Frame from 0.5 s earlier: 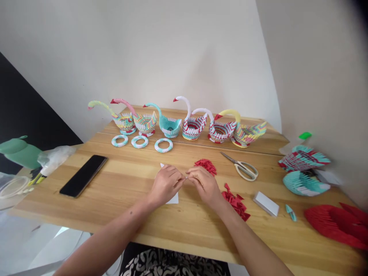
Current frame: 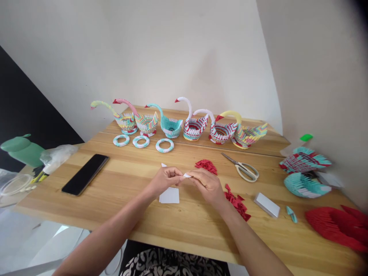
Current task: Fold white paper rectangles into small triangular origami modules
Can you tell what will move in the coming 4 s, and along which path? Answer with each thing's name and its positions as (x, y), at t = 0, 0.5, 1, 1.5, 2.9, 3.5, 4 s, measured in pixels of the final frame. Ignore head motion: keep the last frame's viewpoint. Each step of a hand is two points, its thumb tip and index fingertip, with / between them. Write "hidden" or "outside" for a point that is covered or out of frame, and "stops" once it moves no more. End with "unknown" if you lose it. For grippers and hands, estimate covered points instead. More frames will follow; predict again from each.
folded white paper module: (187, 176) (189, 177) (187, 178) (187, 177) (173, 176) (172, 175) (164, 169)
left hand: (186, 177)/(182, 180) (185, 177)/(183, 181) (185, 179)/(181, 186) (185, 177)/(185, 179) (166, 166)/(170, 166) (175, 177)/(175, 175) (169, 168)/(171, 167)
right hand: (192, 179)/(185, 175) (191, 179)/(187, 176) (191, 179)/(188, 180) (192, 176)/(190, 179) (173, 202)/(168, 196) (174, 199)/(169, 198) (174, 196)/(170, 197)

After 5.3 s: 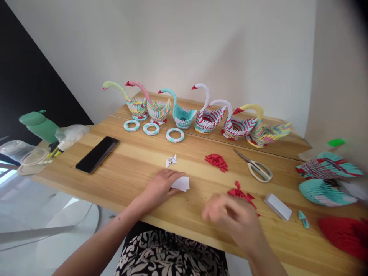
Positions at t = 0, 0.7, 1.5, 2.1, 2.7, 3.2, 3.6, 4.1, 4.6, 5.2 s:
white paper rectangle: hidden (178, 183) (175, 183) (202, 181) (205, 196) (193, 210) (213, 196) (217, 195) (208, 183) (204, 160)
left hand: (180, 190)/(187, 177) (159, 178)/(160, 163) (158, 181)/(159, 167) (183, 191)/(191, 176) (156, 173)/(157, 161) (159, 187)/(158, 172) (175, 192)/(178, 168) (178, 191)/(186, 171) (203, 174)/(204, 169) (203, 157)/(199, 161)
right hand: (210, 211)/(204, 211) (185, 199)/(186, 180) (180, 186)/(177, 189) (207, 181)/(204, 181) (211, 190)/(204, 192) (198, 202)/(194, 212) (218, 190)/(214, 196) (222, 190)/(219, 196) (210, 178)/(207, 169) (211, 164)/(211, 165)

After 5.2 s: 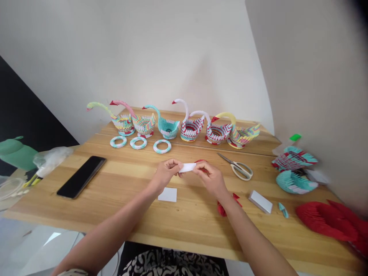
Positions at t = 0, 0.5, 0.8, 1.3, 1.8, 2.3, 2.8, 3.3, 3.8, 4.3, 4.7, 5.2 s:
white paper rectangle: (187, 167) (189, 172) (189, 172) (188, 174) (188, 174) (191, 174) (187, 171) (188, 170) (186, 174) (185, 173) (189, 175) (190, 176)
left hand: (185, 165)/(183, 169) (189, 176)/(188, 174) (188, 175)/(188, 176) (188, 175)/(187, 179) (188, 175)/(187, 180) (189, 175)/(187, 180) (188, 172)/(186, 171) (185, 168)/(182, 173) (182, 169)/(180, 174) (184, 173)/(183, 179) (185, 176)/(184, 183) (188, 176)/(189, 183)
right hand: (194, 170)/(194, 172) (195, 171)/(195, 165) (195, 172)/(195, 171) (195, 171)/(195, 173) (195, 172)/(195, 173) (191, 175)/(191, 170) (191, 175)/(190, 167) (191, 175)/(190, 167) (194, 177)/(188, 174) (191, 178)/(187, 179) (193, 175)/(193, 177) (194, 174)/(190, 175)

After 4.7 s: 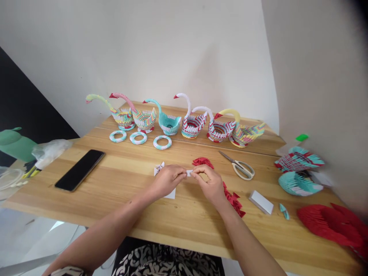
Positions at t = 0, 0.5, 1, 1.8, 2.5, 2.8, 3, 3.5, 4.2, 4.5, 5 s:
left hand: (185, 173)/(184, 181) (188, 174)/(189, 180) (189, 174)/(189, 178) (191, 178)/(188, 183) (190, 179)/(186, 185) (190, 176)/(189, 181) (190, 175)/(189, 180) (190, 173)/(190, 178) (187, 167)/(188, 167) (185, 170)/(185, 177) (186, 172)/(187, 178)

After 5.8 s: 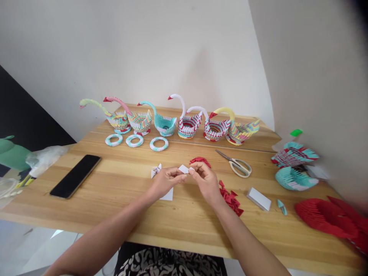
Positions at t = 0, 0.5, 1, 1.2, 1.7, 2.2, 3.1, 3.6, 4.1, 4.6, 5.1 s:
white paper rectangle: (184, 169) (186, 174) (185, 174) (183, 175) (182, 177) (183, 175) (187, 177) (185, 169) (185, 168) (189, 176) (187, 171)
right hand: (190, 170)/(190, 168) (186, 174)/(185, 169) (188, 172)/(187, 171) (187, 173)/(186, 172) (191, 175)/(183, 177) (192, 171)/(184, 168) (189, 173)/(189, 176) (186, 173)/(186, 176) (188, 171)/(190, 175) (190, 171)/(189, 178) (194, 168)/(188, 170)

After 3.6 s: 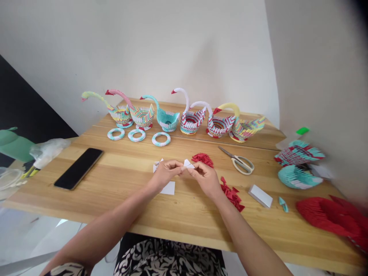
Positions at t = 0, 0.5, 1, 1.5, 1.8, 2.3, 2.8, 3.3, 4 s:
white paper rectangle: (188, 165) (188, 164) (191, 171) (190, 166) (189, 168) (185, 168) stops
left hand: (186, 168)/(184, 172) (186, 168)/(184, 172) (190, 174)/(187, 178) (186, 170)/(186, 174) (185, 162)/(186, 169) (187, 167)/(183, 171) stops
right hand: (189, 169)/(189, 172) (190, 167)/(192, 171) (192, 166)/(191, 174) (197, 164)/(191, 166) (193, 168)/(191, 168) (192, 167)/(187, 167) stops

